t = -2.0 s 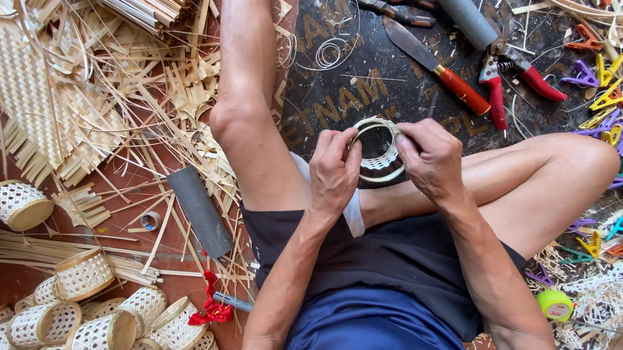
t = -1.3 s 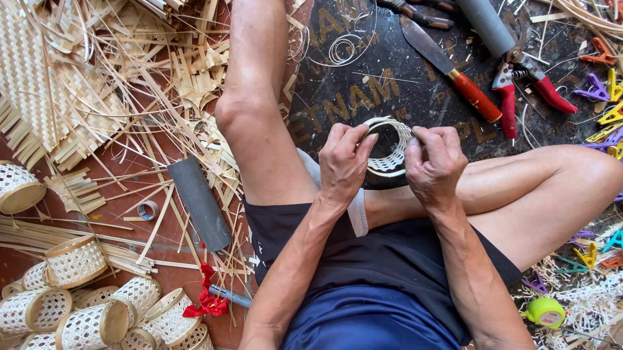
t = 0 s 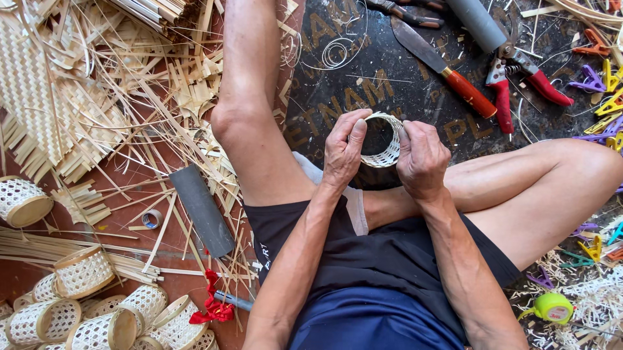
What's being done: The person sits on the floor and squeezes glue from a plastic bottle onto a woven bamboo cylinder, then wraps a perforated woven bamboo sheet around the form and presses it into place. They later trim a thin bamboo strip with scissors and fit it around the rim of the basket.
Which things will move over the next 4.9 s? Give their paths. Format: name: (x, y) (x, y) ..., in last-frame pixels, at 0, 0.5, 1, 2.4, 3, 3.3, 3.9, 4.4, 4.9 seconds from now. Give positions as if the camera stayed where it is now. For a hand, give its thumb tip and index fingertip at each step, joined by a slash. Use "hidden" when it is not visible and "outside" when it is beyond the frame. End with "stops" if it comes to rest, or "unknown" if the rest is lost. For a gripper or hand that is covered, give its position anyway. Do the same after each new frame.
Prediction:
woven bamboo cylinder with rim bands: (380, 140) (378, 142) (380, 143) (384, 148) (386, 149) (385, 152) (380, 158) (373, 163) (377, 163)
left hand: (364, 122)/(368, 112) (360, 119)/(372, 113) (360, 120)/(374, 112) (362, 128)/(373, 120) (364, 129)/(373, 121) (362, 128)/(374, 122) (356, 137)/(367, 132) (351, 143)/(364, 137) (355, 143)/(366, 137)
right hand: (400, 130)/(407, 122) (400, 129)/(404, 124) (405, 126)/(408, 123) (403, 143)/(408, 133) (412, 142)/(409, 135) (415, 142)/(409, 137) (406, 165)/(405, 152) (397, 166)/(395, 157) (399, 164)/(400, 159)

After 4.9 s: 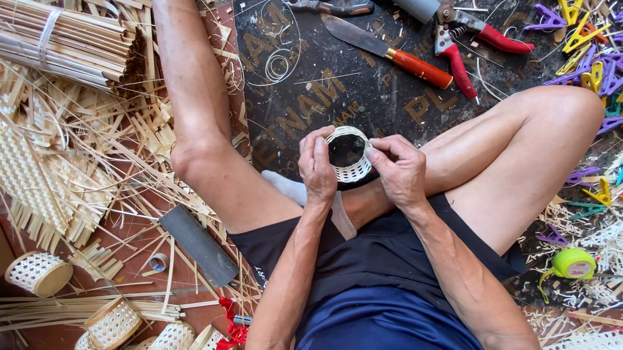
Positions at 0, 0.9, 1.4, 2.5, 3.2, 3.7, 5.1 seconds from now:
woven bamboo cylinder with rim bands: (348, 154) (347, 145) (349, 143) (351, 145) (349, 140) (350, 138) (349, 144)
left hand: (320, 139)/(331, 131) (329, 160)/(321, 141) (328, 124)/(325, 114) (329, 125)/(332, 126) (321, 128)/(324, 130) (326, 126)/(327, 129) (328, 129)/(329, 134)
right hand: (369, 150)/(369, 144) (370, 148)/(372, 137) (347, 116)/(345, 105) (360, 123)/(359, 121) (362, 134)/(367, 119) (351, 165)/(345, 158) (353, 126)/(356, 124)

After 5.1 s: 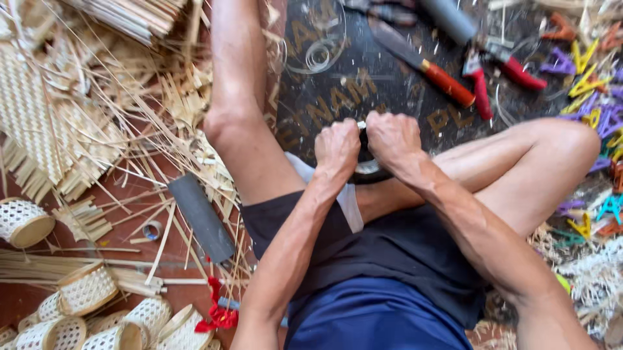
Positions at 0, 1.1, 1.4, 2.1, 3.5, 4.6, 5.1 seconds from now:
woven bamboo cylinder with rim bands: (367, 150) (346, 176) (348, 178) (362, 142) (367, 145) (375, 145) (376, 149)
left hand: (350, 132)/(349, 137) (336, 162)/(324, 135) (336, 168)/(323, 140) (333, 139)/(336, 118) (344, 136)/(332, 120) (359, 127)/(362, 121) (366, 128)/(366, 128)
right hand: (375, 133)/(379, 132) (404, 185)/(418, 170) (400, 181)/(411, 166) (374, 171)/(384, 156) (407, 154)/(407, 147) (380, 124)/(389, 123) (390, 130)/(389, 129)

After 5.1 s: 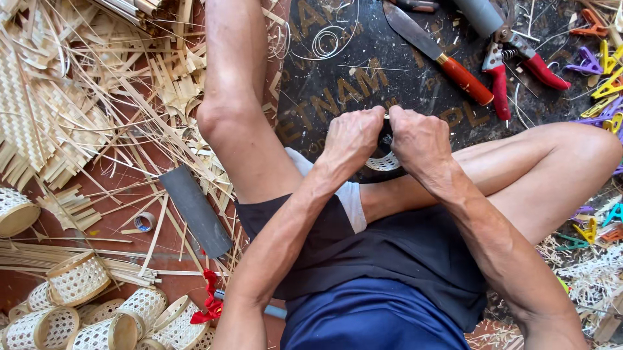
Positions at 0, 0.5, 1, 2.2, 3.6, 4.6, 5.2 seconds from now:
woven bamboo cylinder with rim bands: (384, 144) (381, 148) (381, 140) (376, 299) (375, 313) (363, 193) (370, 176)
left hand: (374, 121)/(374, 121) (366, 128)/(366, 128) (361, 166)/(362, 151) (367, 318)/(362, 306) (362, 324)/(373, 321) (332, 188)/(345, 190) (348, 206)/(353, 191)
right hand: (400, 124)/(399, 123) (384, 128)/(386, 112) (392, 174)/(388, 158) (407, 325)/(413, 296) (405, 309)/(380, 297) (434, 209)/(431, 193) (400, 205)/(383, 178)

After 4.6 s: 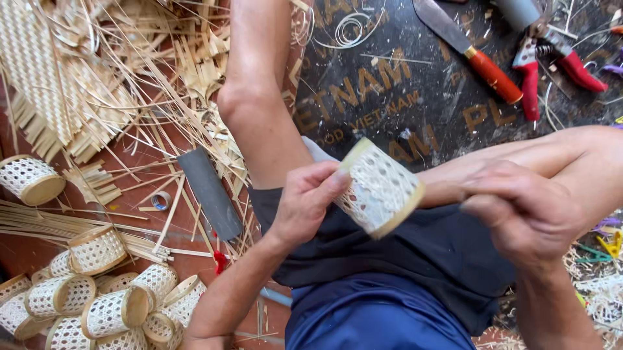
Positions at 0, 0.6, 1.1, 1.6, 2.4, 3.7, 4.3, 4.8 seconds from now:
woven bamboo cylinder with rim bands: (378, 188) (387, 171) (359, 164) (381, 123) (395, 150) (388, 154) (389, 162) (403, 117)
left hand: (347, 179)/(359, 183) (362, 199)/(368, 184) (314, 162)/(333, 154) (396, 157)/(395, 144) (365, 151)/(359, 136) (366, 138)/(369, 136) (371, 138)/(366, 143) (384, 119)/(375, 101)
right hand: (452, 208)/(451, 191) (416, 202)/(400, 174) (437, 174)/(433, 163) (449, 140)/(448, 132) (444, 139)/(441, 132) (403, 135)/(409, 140) (389, 144)/(396, 144) outside

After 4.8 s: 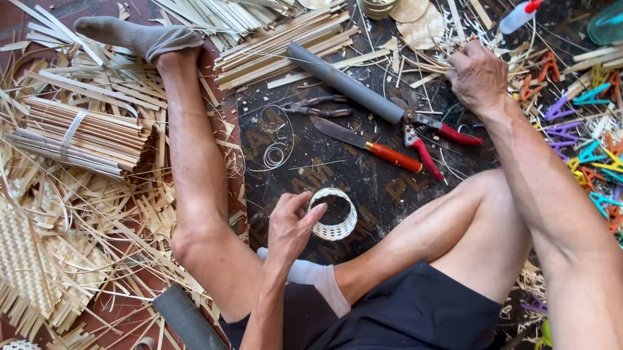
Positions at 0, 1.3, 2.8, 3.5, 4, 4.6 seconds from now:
dark-handled cutting pliers: (316, 106) (316, 106) (342, 152) (347, 250) (345, 279) (347, 277)
thin bamboo strip: hidden hidden (274, 205) (273, 269) (269, 291) (272, 287)
left hand: (320, 208)/(309, 195) (285, 215)/(284, 207) (282, 205)/(279, 194) (302, 262)/(297, 259) (298, 292)/(292, 293) (295, 288)/(292, 283)
right hand: (441, 63)/(446, 64) (534, 82)/(529, 86) (363, 177)/(345, 166) (368, 273)/(364, 269) (365, 302)/(364, 298) (360, 301)/(363, 295)

